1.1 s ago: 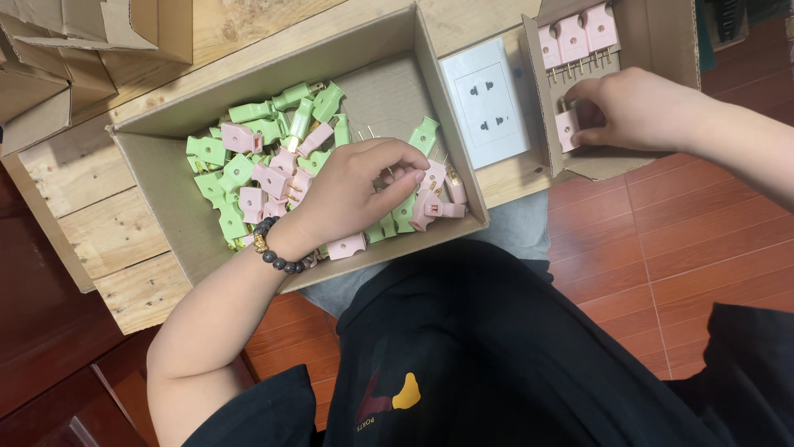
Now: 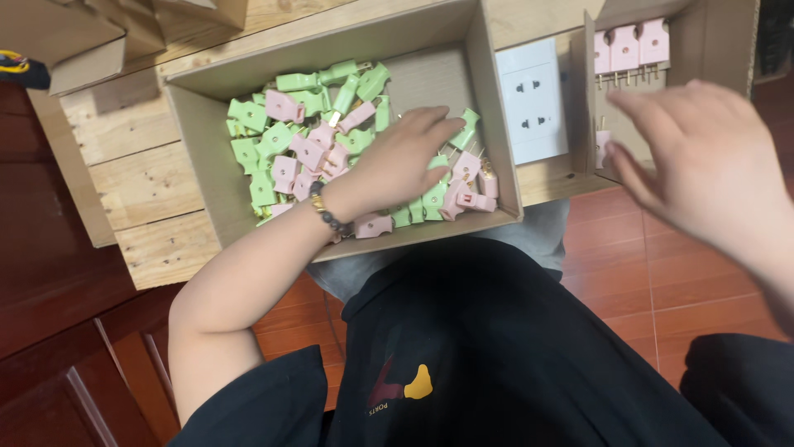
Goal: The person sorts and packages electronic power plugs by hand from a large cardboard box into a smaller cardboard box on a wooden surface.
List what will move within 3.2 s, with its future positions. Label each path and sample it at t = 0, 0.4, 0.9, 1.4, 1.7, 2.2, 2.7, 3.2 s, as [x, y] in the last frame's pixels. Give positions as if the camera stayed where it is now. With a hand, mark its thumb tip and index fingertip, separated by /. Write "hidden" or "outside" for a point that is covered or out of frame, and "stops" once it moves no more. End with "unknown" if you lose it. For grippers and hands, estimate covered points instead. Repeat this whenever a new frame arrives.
pink power plug: [466, 166] [466, 165] [449, 143] [447, 172] [431, 185] [433, 180] [434, 180] [438, 174]
left hand: [445, 168]/[461, 126] [447, 179]/[474, 142] [442, 154]/[453, 129] [423, 199]/[420, 148] [417, 187]/[417, 160] [418, 210]/[398, 164] [409, 179]/[412, 154] [416, 202]/[402, 158]
right hand: [611, 143]/[616, 96] [561, 179]/[559, 169] [460, 155]/[461, 137] [462, 182]/[473, 140] [436, 207]/[445, 190] [455, 194]/[451, 156] [446, 214]/[467, 181] [472, 186]/[481, 149]

